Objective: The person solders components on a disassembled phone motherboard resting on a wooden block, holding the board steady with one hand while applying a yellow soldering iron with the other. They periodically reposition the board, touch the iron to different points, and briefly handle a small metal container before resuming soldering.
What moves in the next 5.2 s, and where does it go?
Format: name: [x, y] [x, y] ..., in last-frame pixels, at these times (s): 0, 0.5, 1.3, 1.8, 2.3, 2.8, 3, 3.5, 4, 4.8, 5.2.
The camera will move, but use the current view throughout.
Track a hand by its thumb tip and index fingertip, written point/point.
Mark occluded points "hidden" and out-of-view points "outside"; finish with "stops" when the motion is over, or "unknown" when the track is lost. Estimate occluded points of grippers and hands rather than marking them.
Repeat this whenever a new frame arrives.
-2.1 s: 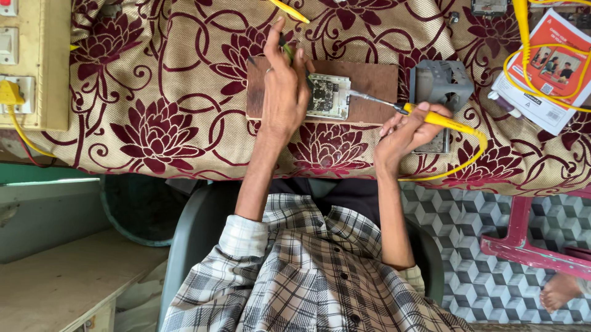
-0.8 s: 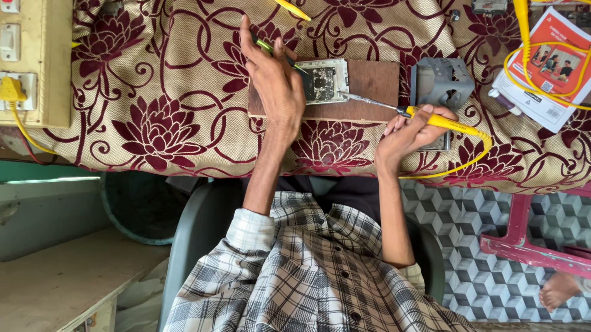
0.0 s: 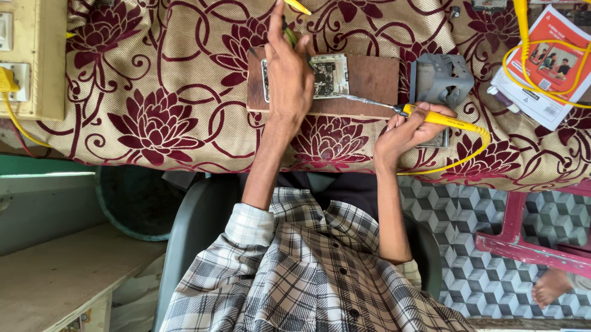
yellow soldering iron: [413, 111] [414, 103] [407, 95] [410, 99] [407, 99] [405, 98] [404, 100] [406, 103] [409, 108] [414, 108] [411, 104]
green and black screwdriver: [292, 39] [287, 46] [278, 29] [309, 38] [302, 32] [311, 37] [314, 39] [313, 35] [295, 41] [286, 9] [255, 4]
disassembled phone with exposed motherboard: [306, 78] [305, 77] [306, 75] [304, 75] [302, 76] [302, 76] [303, 76] [305, 85] [307, 87] [307, 85] [291, 72]
left hand: [299, 51]/[276, 7] [285, 51]/[256, 8] [268, 27]/[244, 2] [304, 28]/outside [293, 15]/outside [312, 19]/outside [314, 25]/outside [310, 19]/outside [288, 17]/[301, 10] [289, 23]/[285, 3] [259, 14]/outside
right hand: [422, 109]/[432, 107] [430, 102]/[431, 103] [419, 92]/[417, 98] [420, 94]/[421, 99] [418, 94]/[418, 98] [415, 96]/[414, 100] [416, 96]/[417, 101] [417, 98]/[418, 103] [425, 105]/[427, 109] [431, 108]/[428, 107] [431, 104]/[426, 104]

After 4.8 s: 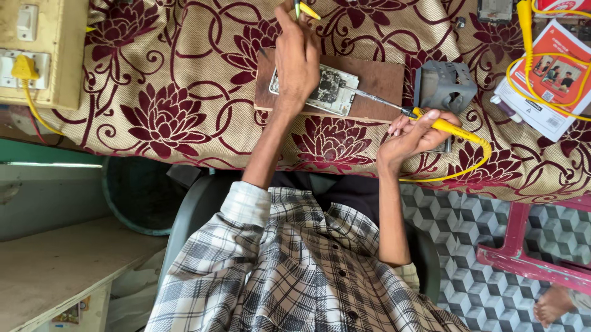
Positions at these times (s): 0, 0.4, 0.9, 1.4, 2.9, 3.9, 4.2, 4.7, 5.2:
yellow soldering iron: [418, 113] [416, 109] [416, 110] [412, 106] [410, 107] [409, 87] [407, 99] [403, 102] [401, 101]
green and black screwdriver: [297, 13] [268, 8] [291, 69] [299, 75] [319, 43] [304, 39] [303, 36] [308, 30] [302, 38]
disassembled phone with exposed motherboard: [315, 88] [300, 75] [301, 74] [304, 75] [307, 76] stops
left hand: [300, 27]/[297, 8] [271, 17]/[264, 3] [310, 106]/[304, 62] [314, 103]/[303, 68] [312, 29]/[319, 41] [293, 22]/[309, 31] [289, 18]/[308, 24] [309, 26]/[319, 31] [291, 29]/[304, 28]
right hand: [436, 114]/[433, 114] [435, 110]/[431, 110] [434, 111]/[430, 111] [428, 109]/[429, 108] [423, 109]/[424, 108] [418, 85]/[417, 87] [420, 97]/[421, 100] [409, 99]/[418, 101] [408, 102]/[418, 100]

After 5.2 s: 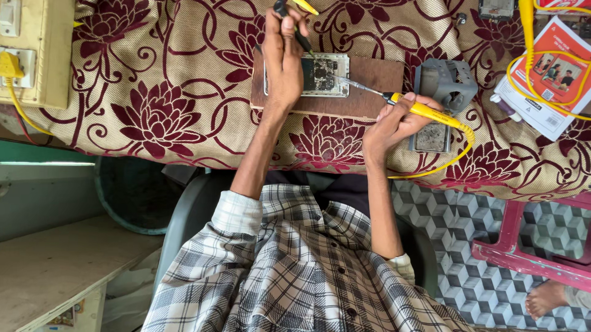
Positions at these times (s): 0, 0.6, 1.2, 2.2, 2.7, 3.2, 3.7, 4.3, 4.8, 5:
yellow soldering iron: [399, 99] [400, 99] [414, 98] [406, 97] [406, 99] [407, 99] [408, 98] [409, 97] [417, 98] [409, 96]
green and black screwdriver: [297, 33] [296, 35] [296, 35] [300, 45] stops
left hand: [285, 24]/[299, 23] [284, 25]/[298, 22] [287, 24]/[300, 13] [297, 49]/outside [296, 40]/[292, 7] [296, 52]/[298, 12] [294, 50]/[302, 20] [294, 49]/[301, 19] [299, 47]/outside [298, 40]/outside
right hand: [406, 99]/[416, 97] [410, 97]/[417, 96] [431, 94]/[430, 100] [420, 92]/[419, 95] [421, 96]/[424, 96] [422, 95]/[422, 98] [424, 94]/[422, 98] [425, 92]/[423, 95] [420, 96]/[426, 95] [412, 93]/[414, 92]

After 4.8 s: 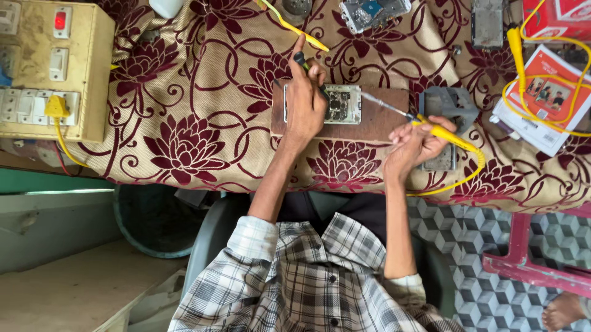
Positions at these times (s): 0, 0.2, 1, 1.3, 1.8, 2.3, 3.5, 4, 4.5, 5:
left hand: [310, 79]/[298, 38] [309, 73]/[300, 38] [305, 78]/[311, 52] [307, 74]/[313, 56] stops
right hand: [423, 120]/[429, 119] [417, 118]/[418, 116] [422, 115]/[416, 117] [424, 114]/[418, 118] [427, 118]/[424, 120] stops

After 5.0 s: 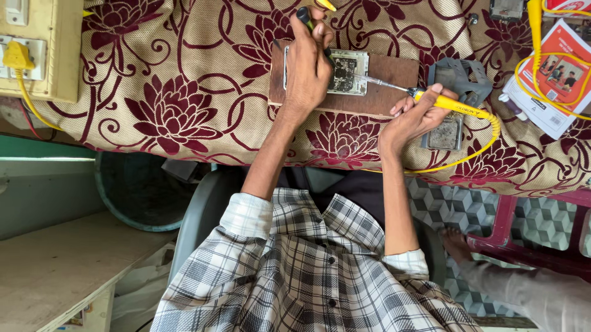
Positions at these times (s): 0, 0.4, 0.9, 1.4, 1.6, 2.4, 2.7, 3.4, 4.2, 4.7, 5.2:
yellow soldering iron: [422, 96] [421, 96] [421, 95] [423, 99] [425, 100] [426, 97] [430, 101] [438, 111] [424, 183] [434, 180] [420, 186]
green and black screwdriver: [318, 38] [316, 38] [316, 37] [315, 34] [317, 8] outside outside [317, 61] [327, 143] [330, 157] [327, 163]
small round metal tin: outside outside outside outside outside outside outside [338, 63] [355, 112] [354, 132] [354, 136]
left hand: [312, 38]/[316, 17] [312, 37]/[314, 15] [312, 36]/[317, 17] [314, 26]/[323, 6] [318, 0]/outside outside [323, 33]/outside [336, 88]/[324, 25] [338, 133]/[346, 88] [344, 144]/[337, 110] [348, 155]/[334, 117]
right hand: [439, 89]/[433, 91] [438, 89]/[431, 92] [437, 89]/[431, 90] [440, 94]/[434, 95] [440, 95]/[435, 95] [437, 96]/[436, 92] [439, 99]/[439, 98] [449, 111]/[446, 111] [428, 189]/[440, 188] [439, 188]/[451, 183] [427, 193]/[436, 189]

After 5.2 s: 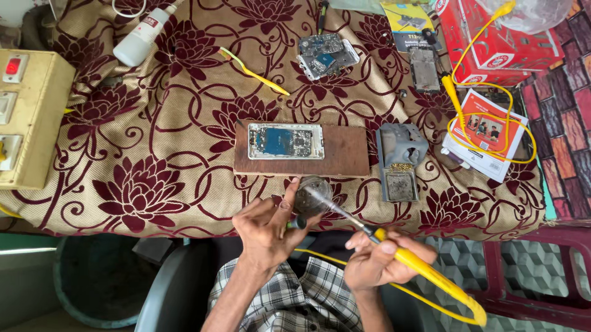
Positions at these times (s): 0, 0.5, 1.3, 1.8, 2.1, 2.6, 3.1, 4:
yellow soldering iron: [384, 238] [363, 259] [398, 243] [403, 250] [402, 252] [377, 253] [368, 262] [393, 284]
green and black screwdriver: [292, 224] [285, 225] [273, 227] [286, 230] [292, 235] [285, 229] [292, 245] [298, 254]
small round metal tin: [312, 196] [307, 192] [295, 198] [312, 205] [318, 210] [303, 201] [311, 206] [321, 211]
left hand: [313, 215]/[292, 179] [308, 207]/[285, 176] [306, 215]/[273, 184] [323, 223]/[290, 191] [325, 232]/[301, 194] [301, 215]/[285, 185] [306, 215]/[295, 194] [321, 223]/[297, 197]
right hand: [391, 244]/[401, 240] [367, 267]/[381, 261] [424, 241]/[415, 241] [424, 249]/[418, 252] [420, 256]/[418, 253] [382, 256]/[392, 256] [370, 267]/[388, 267] [412, 294]/[421, 292]

